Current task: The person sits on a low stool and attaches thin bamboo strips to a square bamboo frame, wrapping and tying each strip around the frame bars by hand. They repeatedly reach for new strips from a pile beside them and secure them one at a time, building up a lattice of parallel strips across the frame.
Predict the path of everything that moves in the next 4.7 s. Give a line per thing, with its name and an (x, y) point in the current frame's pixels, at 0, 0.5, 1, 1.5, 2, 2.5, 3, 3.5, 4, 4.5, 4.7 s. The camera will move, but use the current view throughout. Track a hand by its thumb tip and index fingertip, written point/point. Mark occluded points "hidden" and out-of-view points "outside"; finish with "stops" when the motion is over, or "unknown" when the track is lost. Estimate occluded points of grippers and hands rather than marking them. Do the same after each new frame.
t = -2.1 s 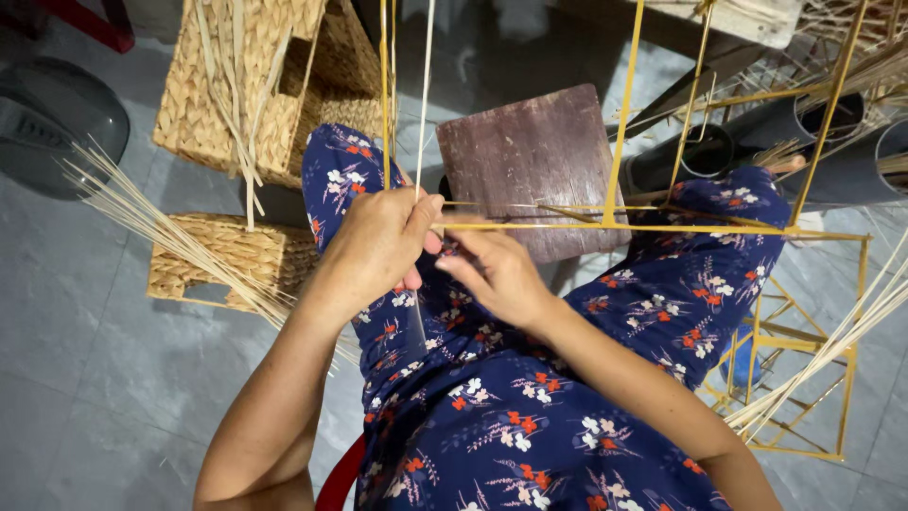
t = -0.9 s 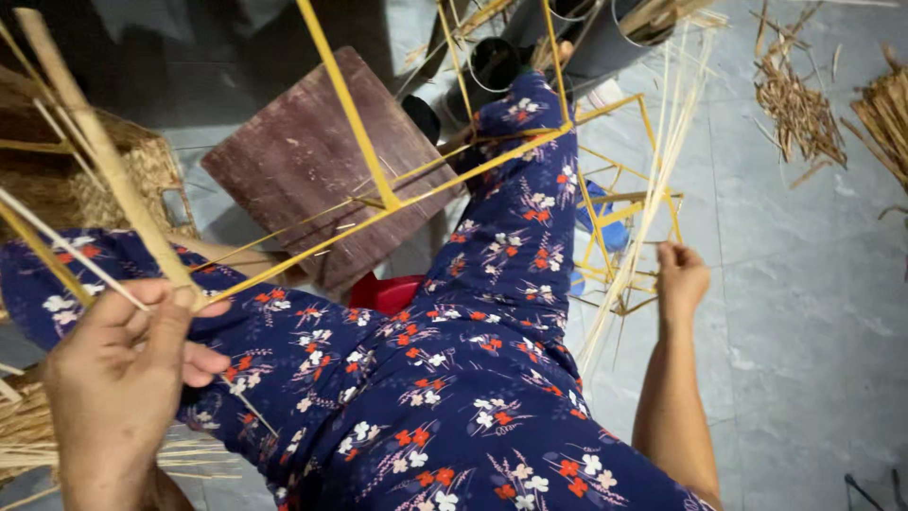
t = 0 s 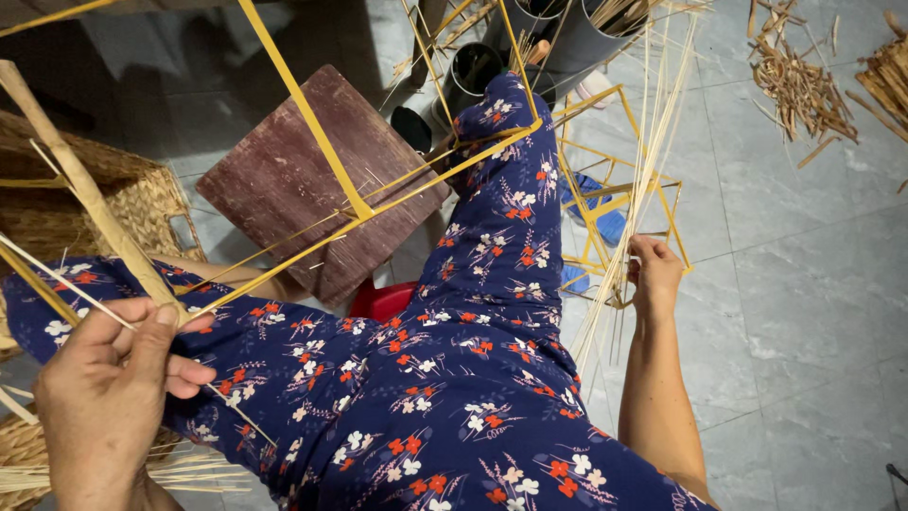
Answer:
yellow box-shaped frame: (305, 111) (294, 102) (293, 100) (307, 115) (284, 111) (292, 128) (288, 120) (284, 105) (292, 93) (277, 99) (283, 89)
flat tan binding strip: (85, 187) (77, 183) (79, 181) (92, 178) (85, 195) (124, 214) (124, 205) (98, 191) (199, 279) (261, 296) (255, 291)
thin pale bamboo stick: (121, 321) (111, 314) (108, 310) (88, 268) (118, 286) (138, 295) (137, 288) (127, 280) (137, 272) (134, 276) (137, 267)
thin pale bamboo stick: hidden (633, 179) (642, 193) (515, 194) (215, 196) (196, 263) (184, 262) (180, 267) (184, 252) (160, 264) (164, 255)
left hand: (167, 311)/(171, 309) (160, 305)/(166, 303) (160, 302)/(164, 301) (166, 310)/(169, 296) (157, 288)/(164, 289) (163, 286)/(164, 283) (162, 278)/(163, 275) (161, 275)/(154, 271) (175, 273)/(202, 259) (177, 291)/(193, 281) (203, 283)/(197, 282)
right hand: (636, 231)/(633, 234) (623, 228)/(625, 232) (641, 238)/(639, 239) (752, 249)/(757, 256) (256, 16)/(264, 11) (192, 253)/(195, 243) (169, 244)/(178, 240) (243, 241)/(246, 245) (177, 285)/(144, 250) (286, 300)/(300, 323) (243, 250)/(213, 267)

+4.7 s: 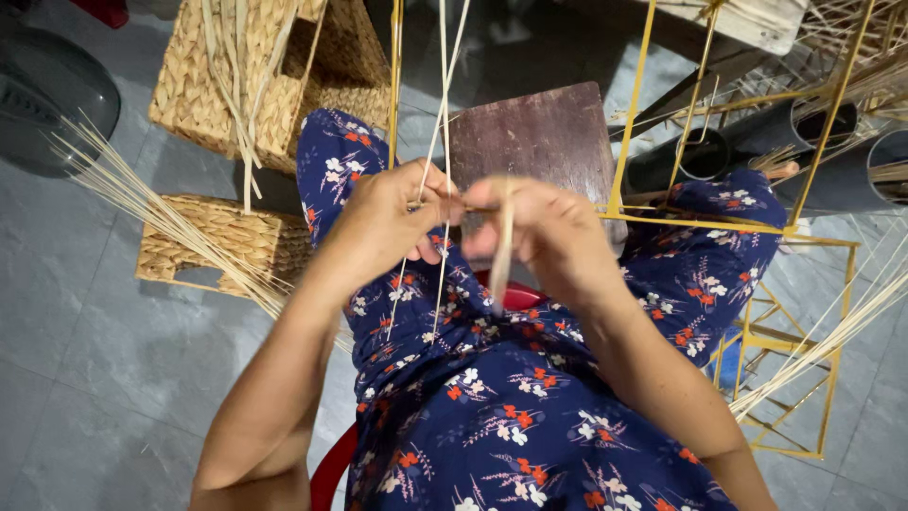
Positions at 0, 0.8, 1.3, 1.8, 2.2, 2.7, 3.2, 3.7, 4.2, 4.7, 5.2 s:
yellow box-shaped frame: (633, 108) (622, 89) (619, 90) (619, 88) (618, 84) (616, 87) (615, 82) (617, 83) (607, 104) (577, 97) (576, 84)
flat tan binding strip: (504, 241) (472, 143) (473, 149) (473, 150) (465, 209) (481, 141) (477, 216) (474, 165) (469, 111) (446, 114) (446, 114)
thin pale bamboo stick: (427, 170) (400, 134) (407, 149) (415, 148) (414, 147) (401, 147) (408, 145) (409, 139) (397, 146) (380, 153) (380, 147)
thin pale bamboo stick: (448, 173) (436, 163) (439, 168) (444, 169) (442, 169) (435, 158) (441, 156) (443, 153) (428, 147) (404, 166) (404, 160)
left hand: (461, 210)/(449, 205) (443, 184)/(440, 194) (448, 178)/(439, 191) (448, 176)/(441, 191) (450, 172)/(445, 185) (460, 180)/(443, 179) (433, 172)/(429, 161) (453, 182)/(459, 164) (455, 177)/(459, 181) (434, 177)/(431, 183) (434, 173)/(433, 180)
right hand: (522, 207)/(485, 204) (636, 252)/(659, 208) (566, 244)/(599, 202) (535, 261)/(534, 219) (475, 212)/(468, 226) (514, 196)/(485, 205) (489, 229)/(483, 249) (496, 143)/(472, 154) (833, 231)/(806, 223) (784, 379)/(776, 384) (770, 350)/(775, 359)

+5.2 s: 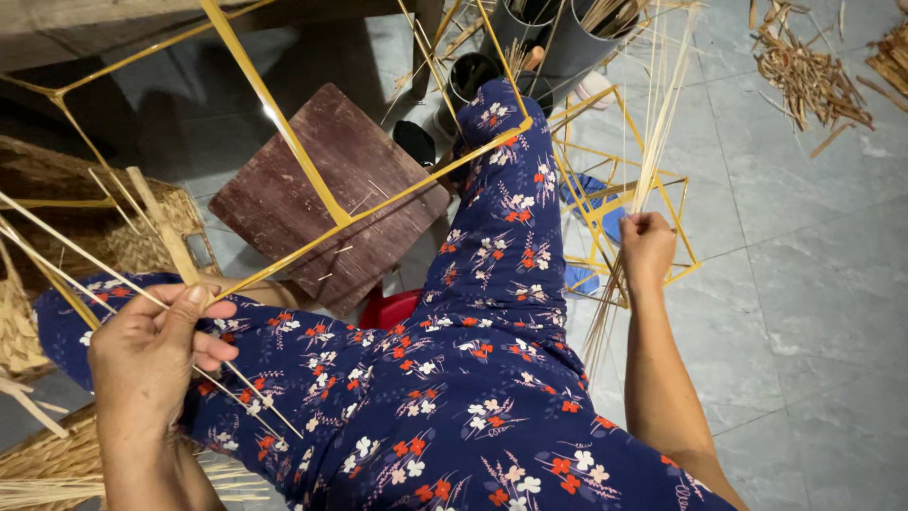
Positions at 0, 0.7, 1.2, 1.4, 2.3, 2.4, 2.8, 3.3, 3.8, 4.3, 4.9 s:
yellow box-shaped frame: (277, 114) (289, 118) (303, 121) (299, 120) (297, 122) (296, 120) (304, 113) (291, 111) (284, 107) (287, 109) (291, 108)
flat tan binding strip: (163, 227) (171, 220) (180, 201) (168, 202) (167, 197) (169, 196) (202, 236) (279, 266) (211, 209) (289, 265) (242, 215)
thin pale bamboo stick: (111, 309) (94, 290) (137, 282) (145, 289) (149, 291) (145, 290) (154, 280) (143, 279) (135, 277) (141, 279) (143, 279)
thin pale bamboo stick: (153, 301) (143, 272) (184, 274) (188, 279) (187, 278) (184, 277) (195, 270) (187, 267) stops
thin pale bamboo stick: (638, 192) (780, 273) (311, 119) (240, 215) (219, 254) (219, 254) (230, 251) (214, 254) (200, 252) (212, 251) (216, 246)
left hand: (197, 290)/(209, 292) (203, 286)/(204, 275) (216, 261)/(221, 263) (208, 263)/(213, 268) (210, 261)/(209, 264) (209, 263)/(201, 262) (216, 259)/(229, 245) (208, 258)/(230, 263) (231, 259)/(221, 266) (225, 259)/(235, 268) (243, 251)/(233, 256)
right hand: (623, 212)/(631, 216) (846, 235)/(844, 244) (326, 36)/(334, 32) (220, 150)/(218, 141) (218, 252)/(221, 243) (226, 238)/(227, 231) (257, 288)/(218, 226) (289, 265)/(296, 280) (277, 246)/(255, 264) (294, 268)/(292, 275) (284, 257)/(264, 207)

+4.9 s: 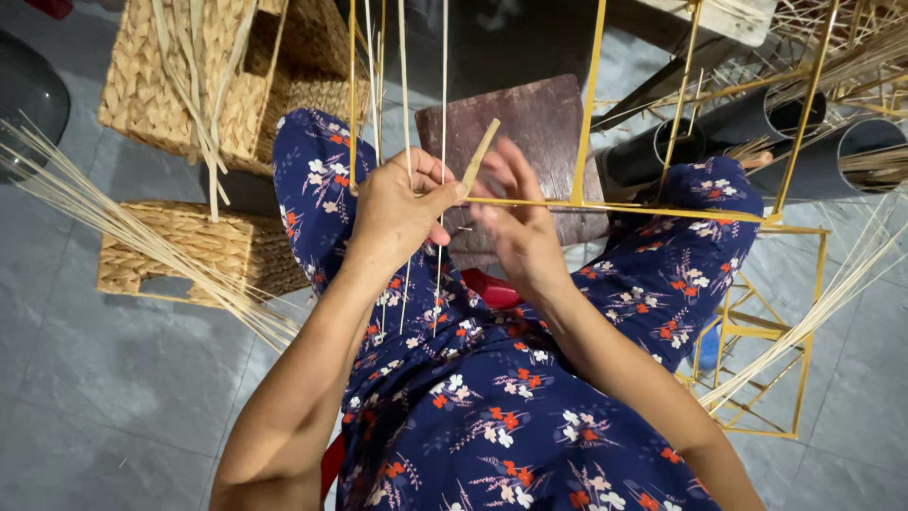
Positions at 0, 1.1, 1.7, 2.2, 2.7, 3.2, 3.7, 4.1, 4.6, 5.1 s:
yellow box-shaped frame: (589, 99) (587, 104) (554, 106) (556, 97) (556, 97) (556, 97) (556, 97) (558, 96) (557, 98) (566, 111)
flat tan binding strip: (480, 156) (478, 173) (440, 159) (442, 158) (441, 159) (441, 159) (441, 159) (443, 159) (443, 158) (453, 155)
thin pale bamboo stick: (377, 159) (372, 156) (350, 174) (354, 171) (352, 172) (354, 171) (353, 170) (354, 171) (353, 171) (351, 126)
thin pale bamboo stick: (409, 168) (406, 165) (381, 166) (383, 165) (383, 163) (383, 164) (383, 163) (384, 164) (384, 165) (390, 142)
thin pale bamboo stick: (443, 168) (445, 170) (412, 177) (413, 173) (411, 174) (413, 173) (413, 172) (415, 173) (415, 173) (424, 156)
thin pale bamboo sticks: hidden hidden hidden hidden hidden (797, 350) (828, 387) (824, 406) (874, 503) (700, 313)
left hand: (460, 184)/(448, 183) (455, 193)/(453, 174) (441, 194)/(438, 193) stops
right hand: (486, 210)/(496, 160) (497, 167)/(474, 169) (802, 385)/(795, 385) (752, 376)/(743, 379) (763, 395)/(760, 389) (737, 379)/(729, 381) (749, 390)/(739, 393) (753, 401)/(746, 408) (847, 486)/(859, 471) outside

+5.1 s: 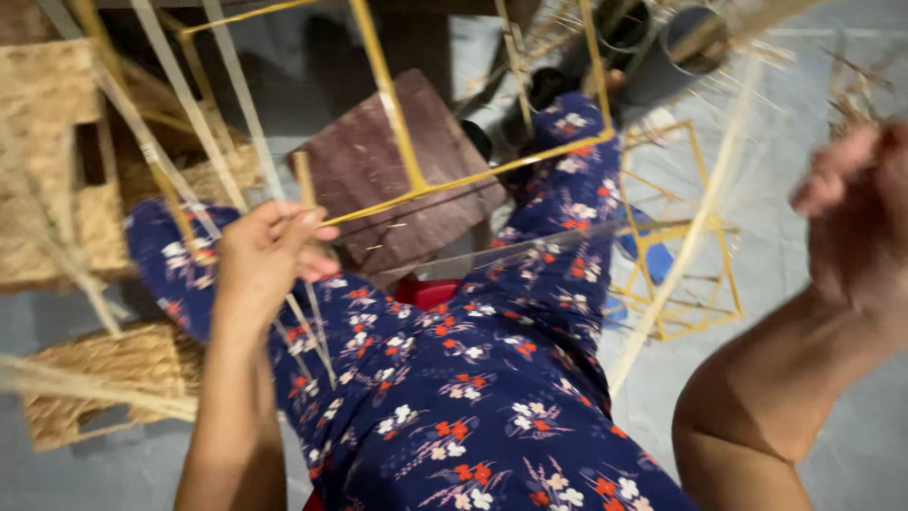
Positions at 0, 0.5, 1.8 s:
thin pale bamboo stick: (184, 192) (206, 203) (203, 204)
right hand: (899, 174)/(873, 180) outside outside

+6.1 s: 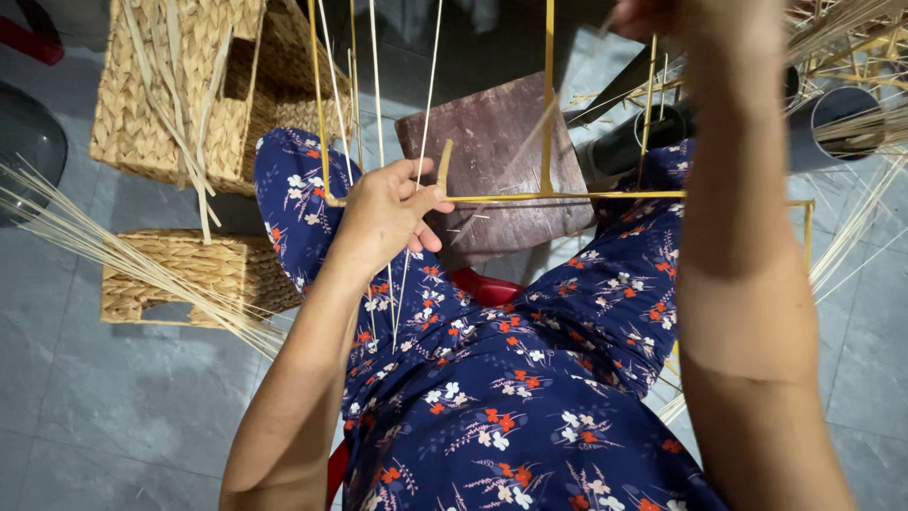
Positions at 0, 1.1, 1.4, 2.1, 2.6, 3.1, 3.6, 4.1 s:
yellow box-shaped frame: (549, 99) (549, 122) (548, 116) (551, 96) (549, 91) (548, 83) stops
flat tan binding strip: (444, 166) (443, 156) (441, 153) (454, 193) (456, 209) (453, 185) (454, 165) (460, 186)
thin pale bamboo stick: (383, 168) (383, 188) (379, 178) (383, 168) stops
thin pale bamboo sticks: hidden (447, 185) (445, 188) (451, 168) (444, 166) (444, 163) (464, 154) (440, 162)
left hand: (438, 189)/(431, 165) (440, 187)/(430, 177) (441, 184)/(427, 176) (441, 183)/(450, 184) (444, 200)/(447, 189) (445, 183)/(445, 191) (451, 199)/(447, 174) (443, 181)/(445, 185)

